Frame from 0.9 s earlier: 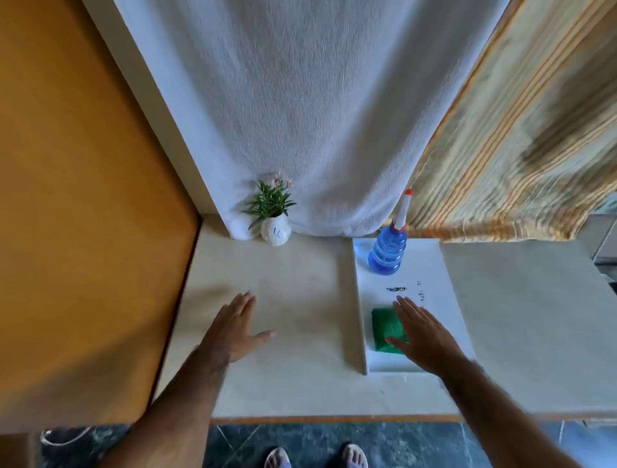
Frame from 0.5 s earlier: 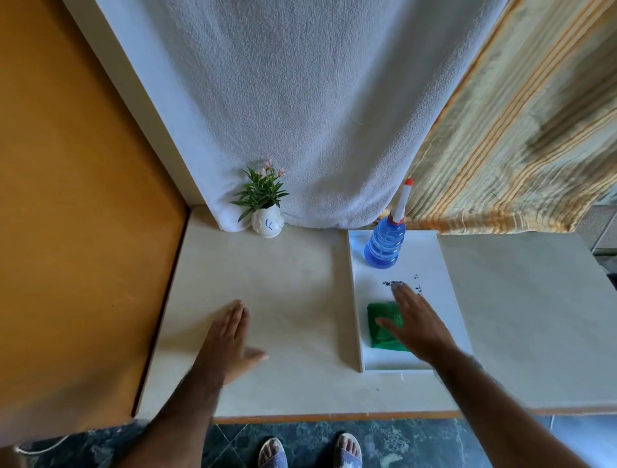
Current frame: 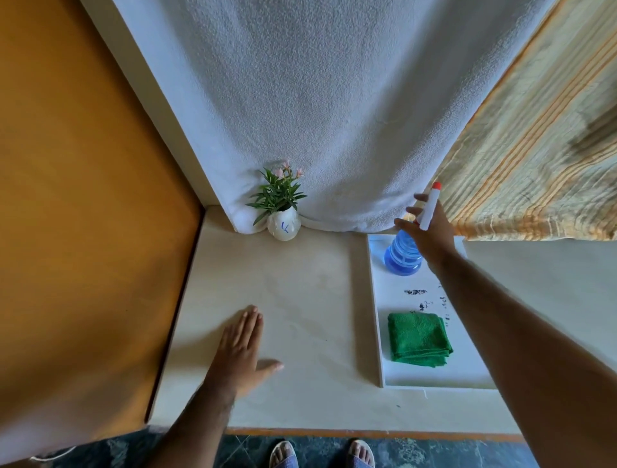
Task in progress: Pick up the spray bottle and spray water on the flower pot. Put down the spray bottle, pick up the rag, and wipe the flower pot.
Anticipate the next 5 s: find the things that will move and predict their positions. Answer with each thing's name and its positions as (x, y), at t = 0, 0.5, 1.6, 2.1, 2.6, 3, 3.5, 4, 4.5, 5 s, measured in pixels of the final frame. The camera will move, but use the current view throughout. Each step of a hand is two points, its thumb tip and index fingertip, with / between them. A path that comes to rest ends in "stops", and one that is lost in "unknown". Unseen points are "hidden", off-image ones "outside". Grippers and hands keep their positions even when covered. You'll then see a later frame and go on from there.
blue spray bottle: (409, 242) (390, 243) (320, 289) (316, 289) (316, 289) (330, 275) (405, 237) (414, 244) (422, 241) (422, 241)
right hand: (395, 224)/(416, 199) (398, 204)/(389, 201) (294, 254)/(299, 258) (290, 255)/(296, 260) (290, 254)/(297, 261) (315, 245)/(315, 237) (409, 211)/(416, 196) (415, 216)/(429, 206) (391, 362)/(410, 308) (429, 360)/(411, 321)

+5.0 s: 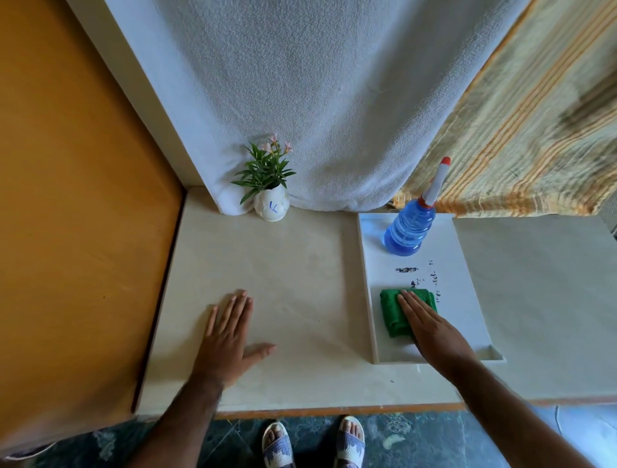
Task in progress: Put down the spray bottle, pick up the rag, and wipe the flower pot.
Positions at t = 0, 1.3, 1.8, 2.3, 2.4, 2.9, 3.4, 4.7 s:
folded green rag: (408, 311) (262, 215) (263, 215) (265, 209) (268, 211) (270, 217) (268, 218) (298, 232)
right hand: (422, 336)/(405, 298) (288, 228)/(272, 215) (287, 223)/(272, 214) (290, 219)/(274, 208) (289, 223)/(275, 214) (292, 227)/(276, 217) (289, 227)/(274, 218) (326, 241)/(305, 223)

